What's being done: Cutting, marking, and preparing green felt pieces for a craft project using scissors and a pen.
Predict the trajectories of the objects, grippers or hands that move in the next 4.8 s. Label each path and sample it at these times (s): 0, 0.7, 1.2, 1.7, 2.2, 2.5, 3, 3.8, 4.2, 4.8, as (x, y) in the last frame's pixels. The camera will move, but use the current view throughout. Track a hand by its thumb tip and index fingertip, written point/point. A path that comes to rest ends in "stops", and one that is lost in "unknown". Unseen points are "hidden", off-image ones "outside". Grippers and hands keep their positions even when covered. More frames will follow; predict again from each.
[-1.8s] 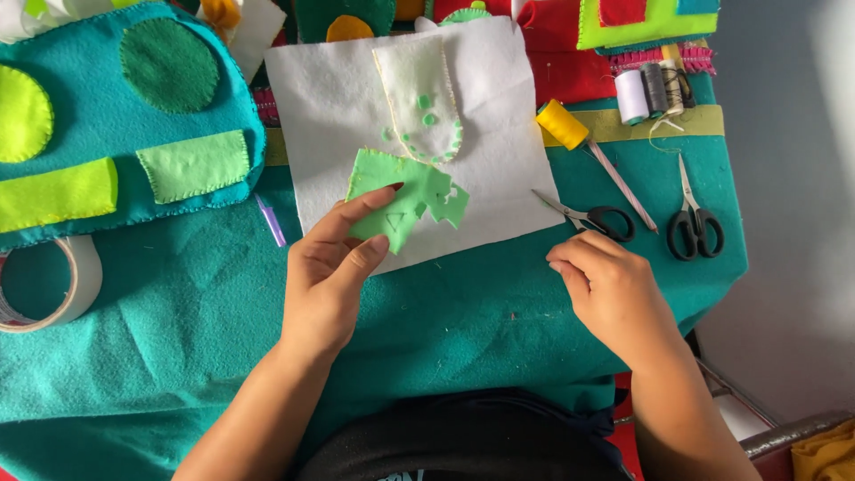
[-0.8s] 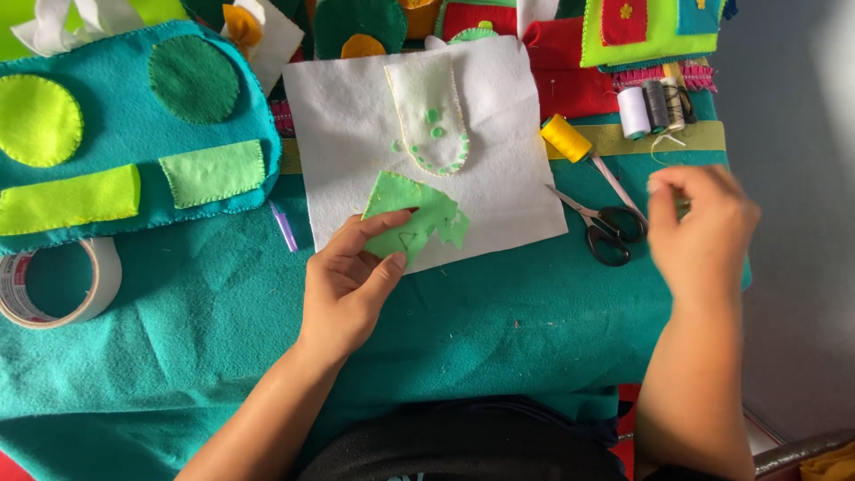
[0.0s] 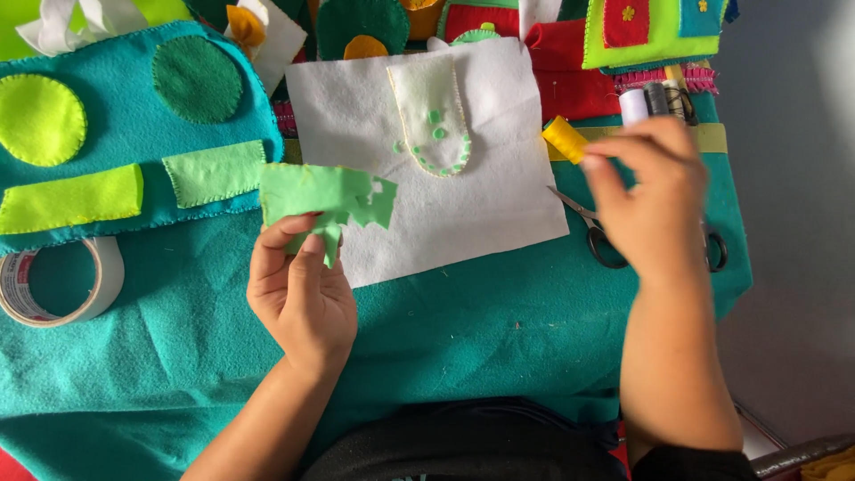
light green felt piece: (321, 199) (307, 199) (267, 190) (265, 186) (274, 184) (274, 185) (283, 181) (305, 187) (326, 192) (418, 216)
left hand: (311, 240)/(311, 225) (305, 249)/(296, 218) (287, 255)/(258, 206) (289, 255)/(260, 199) (297, 252)/(266, 195) (301, 252)/(269, 195) (316, 246)/(277, 193) (311, 247)/(296, 195) (314, 244)/(313, 208) (408, 258)/(401, 234)
right hand: (586, 157)/(593, 146) (409, 135)/(417, 152) (379, 151)/(395, 165) (354, 200)/(366, 206) (450, 275)/(453, 272) (438, 272)/(449, 274) (655, 188)/(658, 187) (402, 316)/(416, 315) (542, 231)/(539, 245) (609, 243)/(622, 215)

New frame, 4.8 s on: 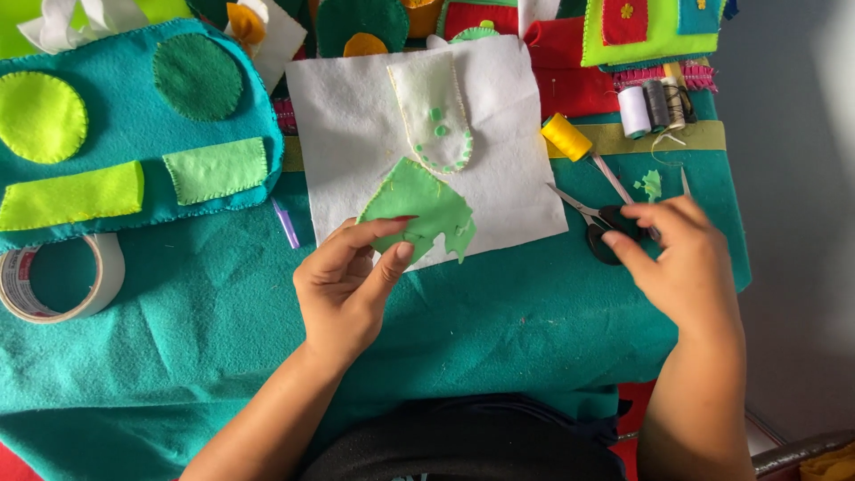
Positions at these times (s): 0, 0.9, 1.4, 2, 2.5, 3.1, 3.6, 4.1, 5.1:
light green felt piece: (418, 210) (494, 231) (504, 243) (515, 251) (519, 258) (521, 262) (523, 271) (522, 273) (525, 279)
larger black-handled scissors: (597, 222) (516, 329) (521, 325) (523, 325) (522, 326) (523, 327) stops
left hand: (409, 251)/(402, 227) (481, 281)/(490, 241) (483, 282)/(495, 239) (496, 285)/(509, 241) (497, 289)/(518, 246) (501, 295)/(522, 250) (498, 301)/(526, 246) stops
right hand: (608, 238)/(622, 210) (521, 379)/(486, 331) (519, 369)/(540, 353) (525, 372)/(506, 356) (506, 383)/(507, 339) (509, 387)/(510, 339) (528, 394)/(505, 322) (509, 384)/(507, 331) (505, 363)/(511, 346)

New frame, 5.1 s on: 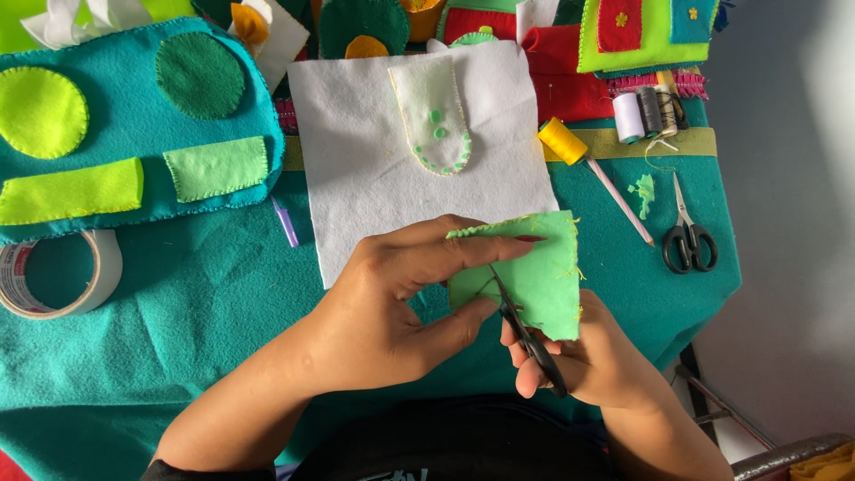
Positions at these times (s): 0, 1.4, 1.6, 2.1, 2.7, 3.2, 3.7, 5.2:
light green felt piece: (522, 273) (511, 269) (512, 282) (505, 311) (533, 233) (520, 244) (524, 252) (542, 267)
larger black-handled scissors: (522, 330) (556, 342) (554, 343) (559, 361) (552, 298) (531, 301) (541, 311) (556, 320)
left hand: (494, 299)/(528, 243) (489, 300)/(512, 241) (477, 309)/(535, 269) (473, 348)/(553, 330) (468, 230)/(426, 223) (499, 258)/(504, 304) (496, 269)/(497, 302) (490, 270)/(483, 308)
right hand: (501, 361)/(507, 344) (563, 356)/(552, 367) (550, 346)/(546, 367) (549, 362)/(562, 387) (578, 351)/(525, 331) (543, 361)/(491, 295) (556, 369)/(526, 332) (586, 388)/(537, 347)

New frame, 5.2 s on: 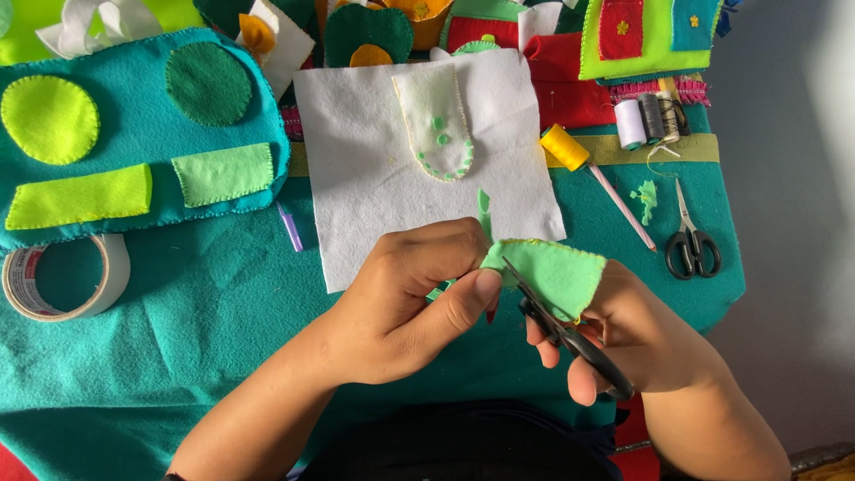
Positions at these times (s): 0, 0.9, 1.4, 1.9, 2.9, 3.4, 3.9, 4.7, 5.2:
light green felt piece: (542, 273) (541, 272) (546, 275) (542, 274) (545, 282) (538, 278) (505, 306) (507, 241) (508, 255)
larger black-handled scissors: (557, 325) (552, 322) (554, 323) (553, 323) (550, 327) (560, 336) (634, 268) (614, 259) (613, 258)
left hand: (492, 276)/(485, 313) (491, 276)/(478, 318) (494, 276)/(495, 312) (491, 274)/(503, 304) (496, 283)/(490, 320) (487, 274)/(480, 312) (488, 312)/(456, 318) (495, 249)/(478, 247) (494, 251)/(484, 257)
right hand: (586, 392)/(539, 351) (577, 388)/(539, 342) (580, 393)/(542, 349) (576, 391)/(541, 346) (578, 404)/(538, 349) (560, 418)/(536, 337) (549, 328)/(565, 267) (523, 241)/(553, 233) (523, 246)/(555, 234)

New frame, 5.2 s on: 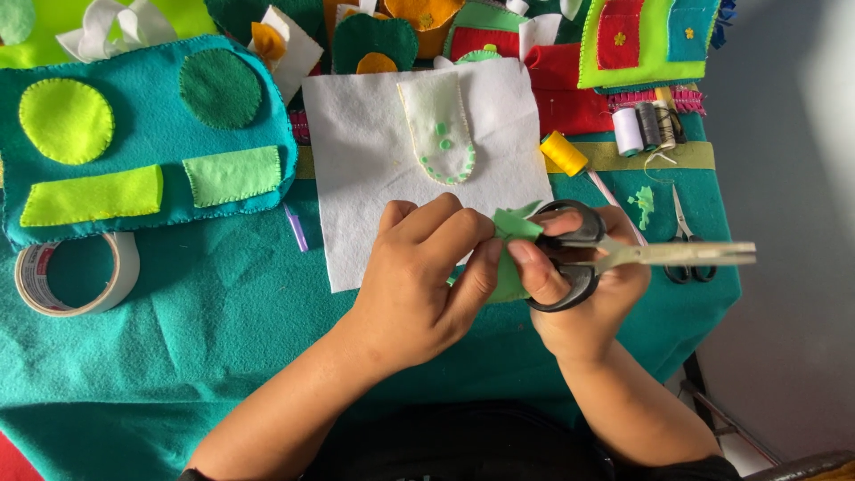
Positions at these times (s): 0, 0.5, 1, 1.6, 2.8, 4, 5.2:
light green felt piece: (508, 251) (512, 242) (513, 243) (523, 258) (516, 229) (505, 254) (504, 250)
larger black-handled scissors: (608, 254) (524, 331) (537, 315) (545, 311) (523, 285) (540, 295) (539, 290)
left hand: (494, 246)/(484, 252) (477, 235)/(479, 235) (488, 249)/(482, 254) (493, 247)/(486, 288) (488, 214)/(494, 239) (494, 230)/(498, 253) (495, 228)/(498, 248)
right hand: (522, 243)/(553, 231) (517, 381)/(510, 363) (543, 354)/(507, 356) (551, 352)/(515, 321) (511, 321)/(504, 306) (526, 338)/(523, 314) (533, 332)/(525, 318)

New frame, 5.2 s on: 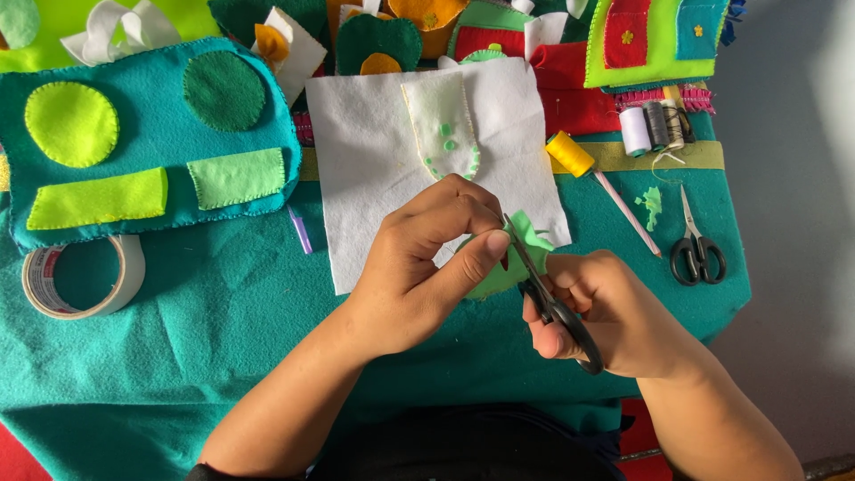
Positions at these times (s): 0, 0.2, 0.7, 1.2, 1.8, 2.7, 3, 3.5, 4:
light green felt piece: (510, 258) (511, 258) (508, 259) (511, 260) (510, 263) (507, 258) (502, 274) (474, 282) (468, 307)
larger black-handled scissors: (545, 297) (544, 296) (542, 294) (545, 296) (546, 296) (543, 293) (539, 309) (512, 310) (563, 231)
left hand: (500, 236)/(504, 256) (501, 236)/(504, 255) (500, 236)/(506, 255) (501, 242)/(508, 257) (503, 243)/(512, 264) (496, 244)/(511, 253) (489, 264)/(498, 273) (460, 263)/(474, 281) (443, 234)/(453, 240)
right hand: (539, 341)/(530, 324) (537, 343)/(531, 324) (531, 343)/(534, 322) (535, 343)/(535, 324) (540, 347)/(541, 320) (534, 343)/(540, 320) (535, 364)/(537, 333) (484, 356)/(518, 344) (562, 275)/(584, 198)

